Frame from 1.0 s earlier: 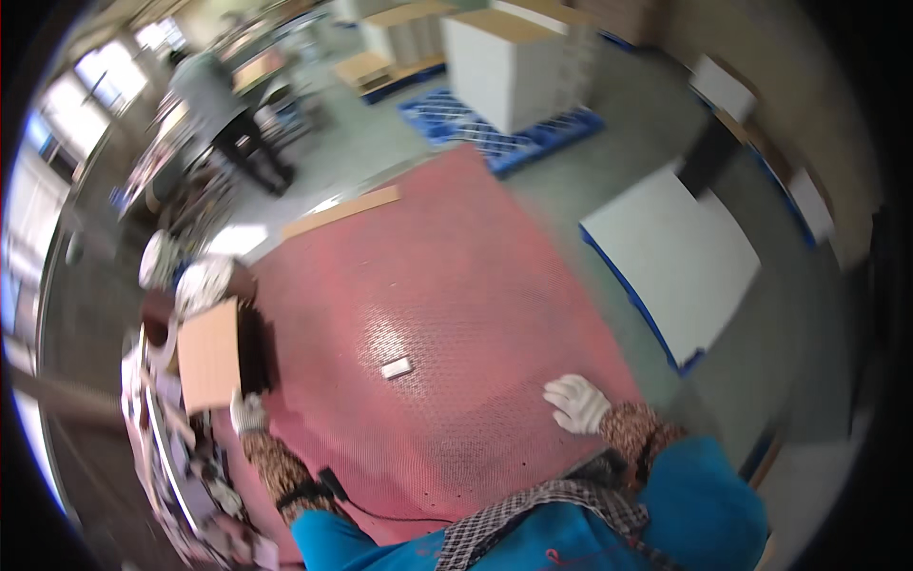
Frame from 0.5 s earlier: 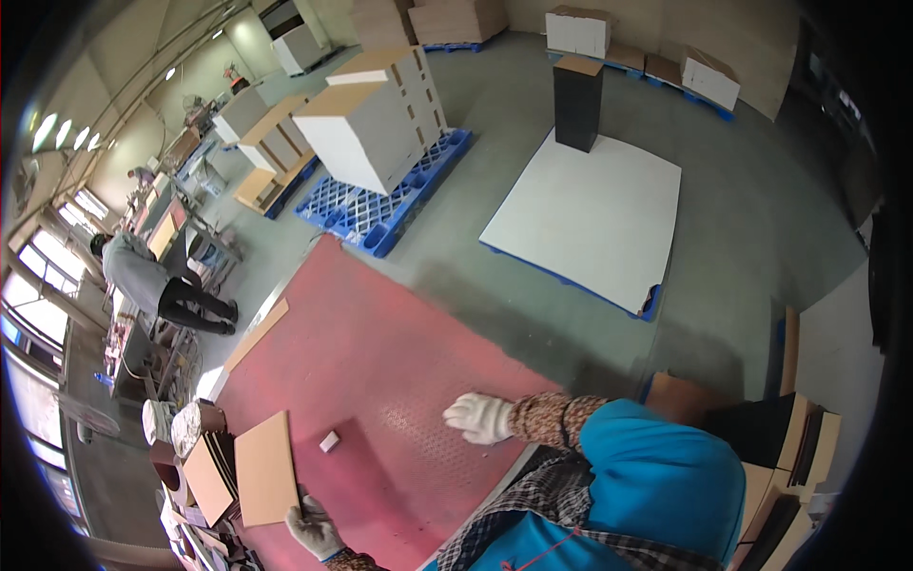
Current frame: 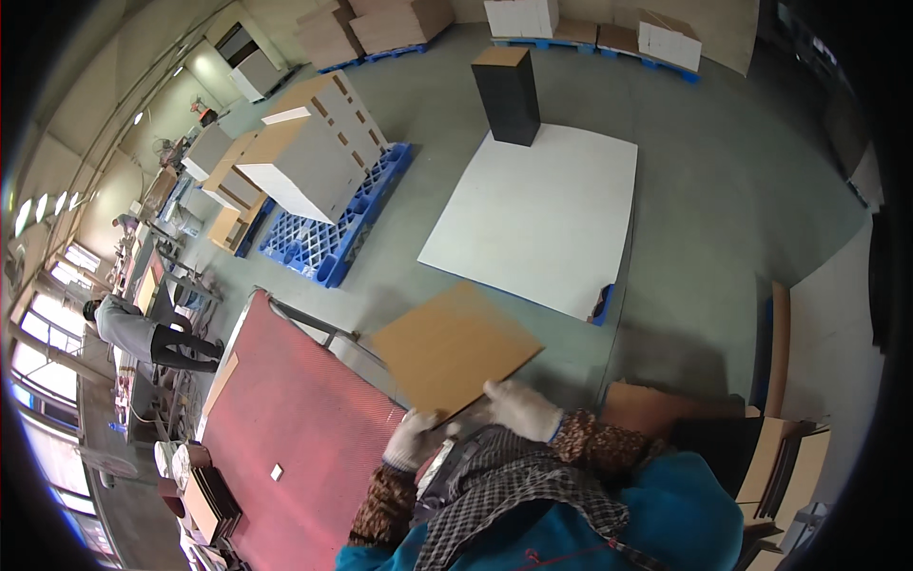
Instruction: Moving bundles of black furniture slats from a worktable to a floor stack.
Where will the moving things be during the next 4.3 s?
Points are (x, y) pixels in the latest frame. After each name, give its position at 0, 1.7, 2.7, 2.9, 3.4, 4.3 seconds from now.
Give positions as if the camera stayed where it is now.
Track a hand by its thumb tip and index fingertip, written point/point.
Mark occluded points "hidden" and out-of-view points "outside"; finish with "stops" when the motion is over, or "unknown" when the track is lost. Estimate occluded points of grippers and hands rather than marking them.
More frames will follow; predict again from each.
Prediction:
bundle of brown panels with black edges: (456, 350) (684, 120) (598, 42) (577, 42) (529, 60) (507, 84)
left hand: (434, 416)/(447, 397) (655, 131)/(649, 138) (604, 55)/(592, 65) (588, 55)/(577, 66) (544, 79)/(537, 89) (528, 106)/(524, 121)
right hand: (488, 382)/(467, 389) (707, 127)/(699, 134) (608, 46)/(609, 54) (583, 46)/(585, 54) (531, 56)/(533, 63) (512, 70)/(518, 75)

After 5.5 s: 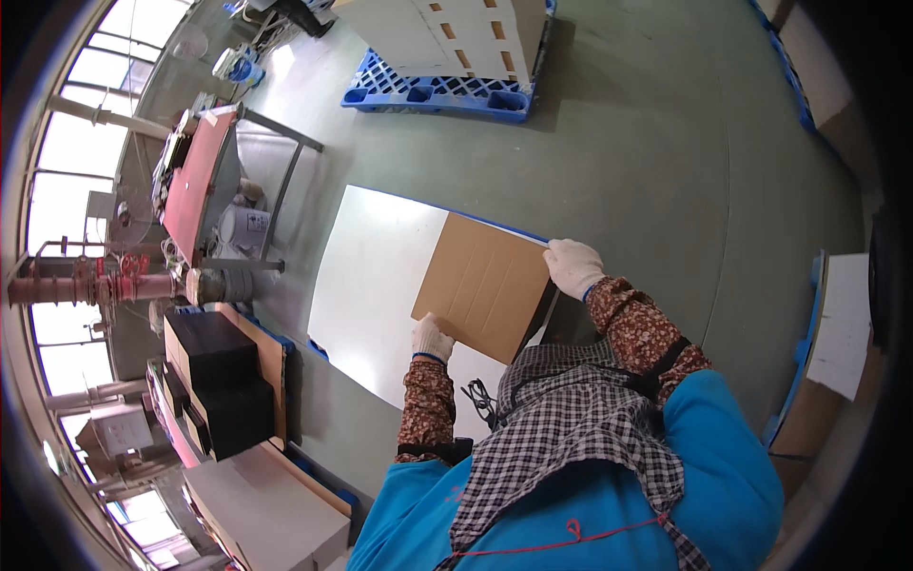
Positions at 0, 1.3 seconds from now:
bundle of brown panels with black edges: (481, 287) (474, 325)
left hand: (451, 330)/(444, 320) (472, 358)/(449, 364)
right hand: (549, 252)/(556, 256) (576, 277)/(572, 280)

